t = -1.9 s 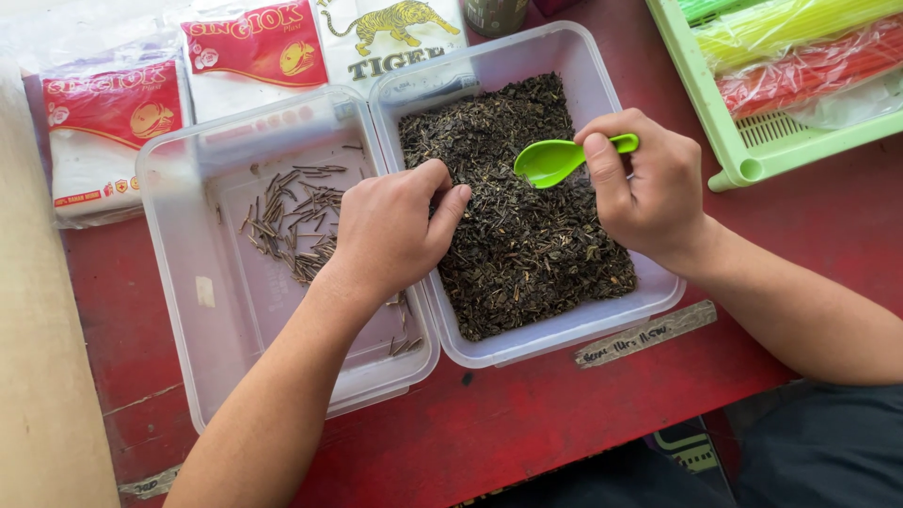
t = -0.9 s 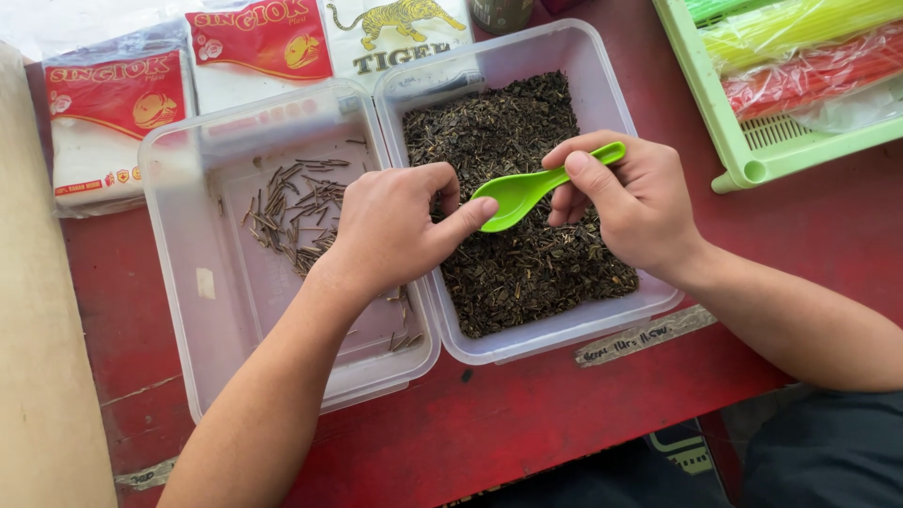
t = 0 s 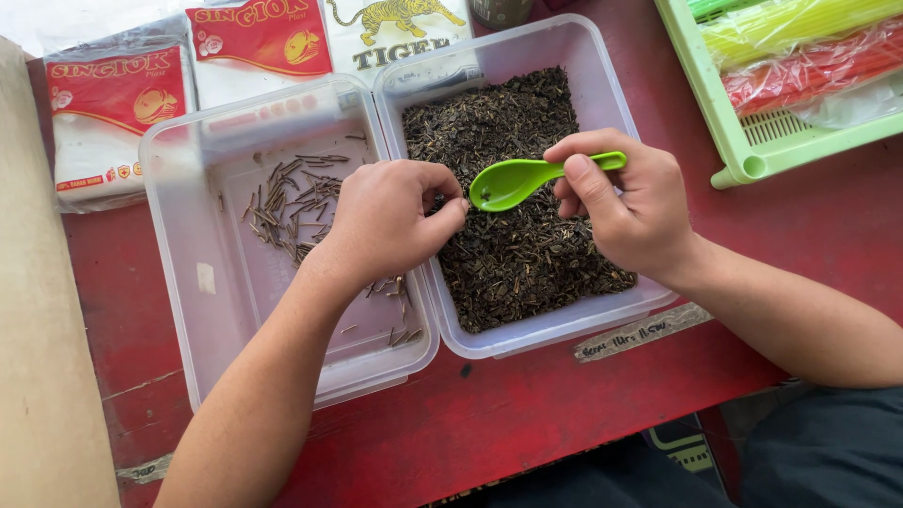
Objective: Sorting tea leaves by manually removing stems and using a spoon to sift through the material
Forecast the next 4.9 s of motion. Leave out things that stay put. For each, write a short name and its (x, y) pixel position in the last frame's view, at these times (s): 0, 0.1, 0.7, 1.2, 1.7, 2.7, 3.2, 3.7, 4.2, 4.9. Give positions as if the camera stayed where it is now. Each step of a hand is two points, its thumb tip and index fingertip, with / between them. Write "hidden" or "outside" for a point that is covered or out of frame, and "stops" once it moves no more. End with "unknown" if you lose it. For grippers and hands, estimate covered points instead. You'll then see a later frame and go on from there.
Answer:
green plastic spoon: (538, 174) (542, 169) (552, 175) (521, 227) (530, 193) (534, 189) (542, 157) (570, 110) (551, 166) (584, 169)
left hand: (463, 204)/(455, 211) (459, 201)/(459, 206) (449, 191)/(454, 197) (438, 174)/(444, 180) (443, 178)/(445, 181) (443, 184)/(444, 192) (440, 182)/(438, 195) (426, 187)/(423, 201) (433, 189)/(430, 200) (433, 190)/(430, 201)
right hand: (574, 153)/(551, 156) (581, 152)/(558, 151) (573, 194)/(559, 183) (549, 243)/(523, 231) (551, 214)/(531, 199) (556, 211)/(533, 195) (556, 174)/(543, 164) (574, 127)/(572, 114) (576, 189)/(560, 174) (572, 165)/(580, 175)

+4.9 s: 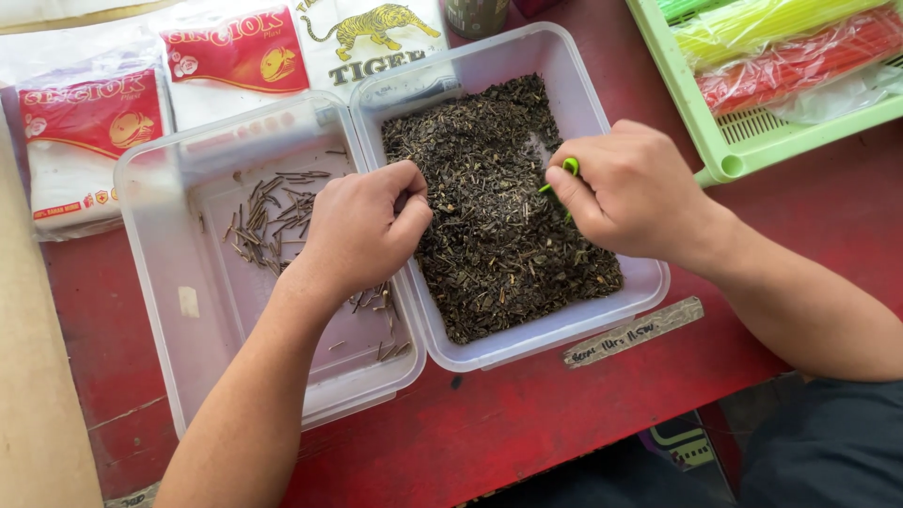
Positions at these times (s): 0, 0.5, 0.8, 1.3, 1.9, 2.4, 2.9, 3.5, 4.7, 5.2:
green plastic spoon: (563, 175) (552, 137) (544, 160) (570, 172) (565, 187) (566, 183) (566, 142) (546, 191) (579, 173) (565, 172)
left hand: (414, 202)/(411, 213) (415, 202)/(412, 213) (418, 201)/(417, 212) (428, 194)/(416, 205) (430, 196)/(417, 205) (430, 197)/(417, 204) (431, 198)/(417, 205) (430, 197)/(417, 205) (424, 192)/(419, 202) (429, 190)/(420, 207)
right hand: (551, 172)/(560, 181) (567, 153)/(564, 147) (568, 168)/(561, 163) (579, 142)/(585, 150) (573, 147)/(580, 161) (580, 139)/(578, 149) (579, 132)/(585, 134) (554, 189)/(562, 186) (604, 113)/(592, 139) (588, 111)/(577, 135)

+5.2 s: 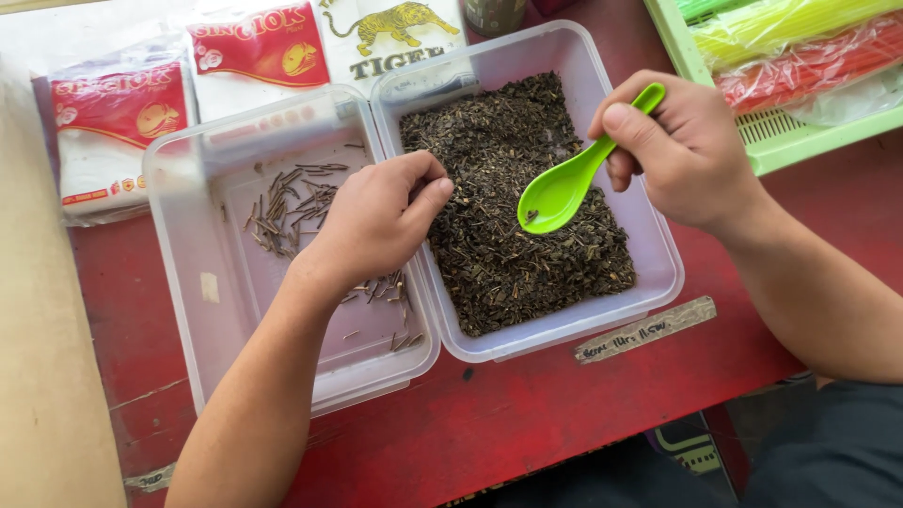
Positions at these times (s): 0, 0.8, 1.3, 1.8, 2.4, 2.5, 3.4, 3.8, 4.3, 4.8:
green plastic spoon: (581, 169) (522, 184) (530, 164) (528, 168) (527, 155) (525, 156) (529, 163) (525, 165) (537, 160) (534, 162)
left hand: (446, 184)/(437, 201) (404, 215)/(382, 216) (483, 204)/(454, 201) (476, 208)/(456, 210) (459, 192)/(464, 190) (455, 193)/(461, 194) (462, 204)/(459, 199) (464, 201)/(463, 199) (459, 192)/(464, 196) (457, 184)/(464, 194)
right hand: (606, 109)/(594, 133) (546, 133)/(535, 151) (569, 112)/(542, 134) (565, 125)/(540, 143) (566, 147)/(545, 149) (568, 154)/(544, 151) (570, 194)/(548, 174) (568, 201)/(544, 180) (586, 185)/(567, 170) (579, 180)/(559, 167)

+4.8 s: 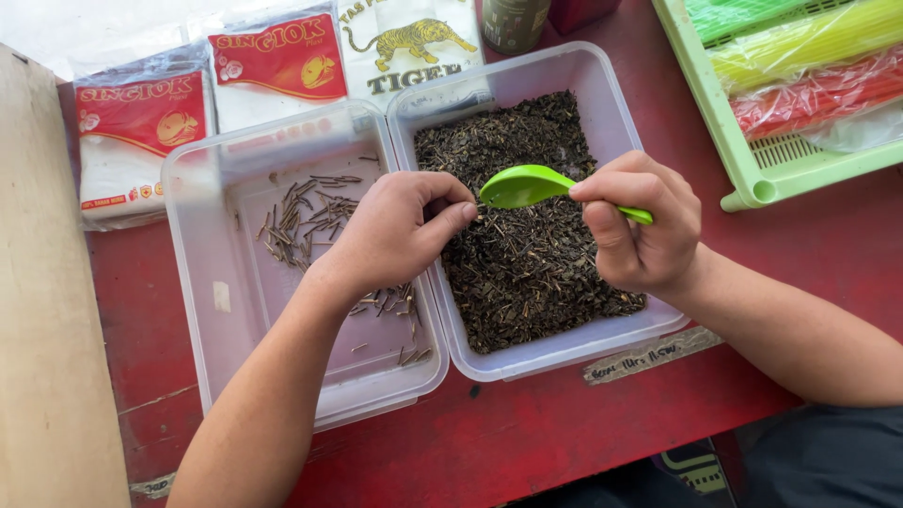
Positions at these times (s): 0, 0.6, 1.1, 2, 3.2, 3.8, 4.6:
green plastic spoon: (550, 186) (550, 189) (550, 189) (551, 188) (550, 193) (551, 196) (546, 207)
left hand: (471, 203)/(477, 213) (469, 205)/(474, 218) (470, 205)/(474, 215) (464, 206)/(474, 212) (461, 193)/(451, 221) (362, 262)/(328, 293) (495, 233)/(454, 232)
right hand: (596, 207)/(575, 192) (591, 202)/(573, 190) (590, 200)/(574, 190) (592, 199)/(574, 190) (587, 186)/(569, 184) (589, 188)/(568, 187) (572, 193)/(558, 197)

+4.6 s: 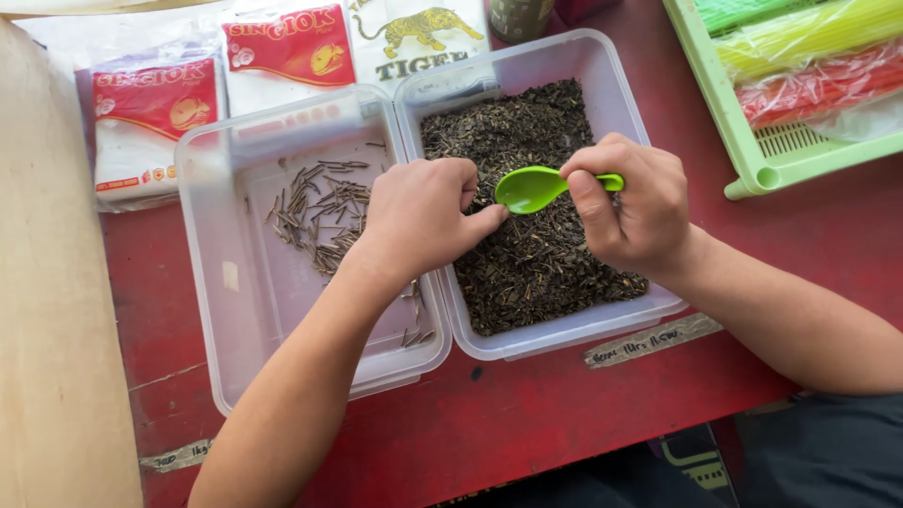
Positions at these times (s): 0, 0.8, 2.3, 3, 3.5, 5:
green plastic spoon: (550, 185) (556, 171) (545, 170) (542, 178) (547, 175) (564, 146)
left hand: (500, 214)/(459, 213) (481, 204)/(476, 199) (478, 210)/(476, 207) (479, 213)/(474, 204) (484, 195)/(479, 189) (476, 182)/(470, 188)
right hand: (576, 170)/(562, 176) (586, 153)/(568, 159) (572, 182)/(560, 172) (567, 157)/(553, 167) (579, 143)/(564, 152) (611, 123)/(599, 127)

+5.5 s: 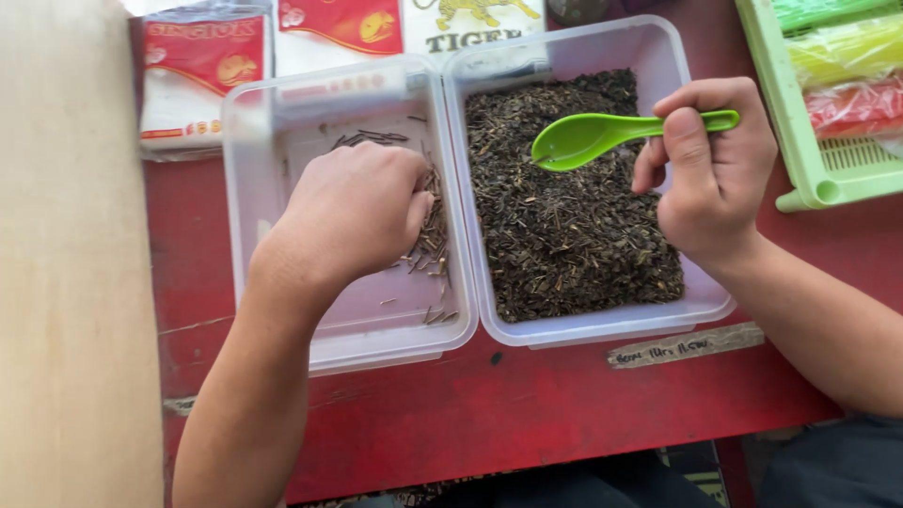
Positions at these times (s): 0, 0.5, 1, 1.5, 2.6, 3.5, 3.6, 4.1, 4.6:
green plastic spoon: (621, 131) (629, 137) (612, 143) (624, 142) (612, 192) (609, 181) stops
left hand: (417, 198)/(393, 212) (552, 149)/(500, 174) (535, 180)/(523, 195) (514, 152)/(511, 174) (525, 174)/(521, 184) (529, 190)/(508, 196) (528, 189)/(507, 196) (520, 177)/(507, 193) (519, 178)/(519, 184)
right hand: (677, 107)/(667, 112) (690, 113)/(667, 117) (672, 118)/(649, 124) (677, 127)/(647, 126) (637, 162)/(634, 175) (636, 128)/(629, 151) (643, 122)/(634, 148) (642, 121)/(634, 142) (643, 122)/(624, 144)

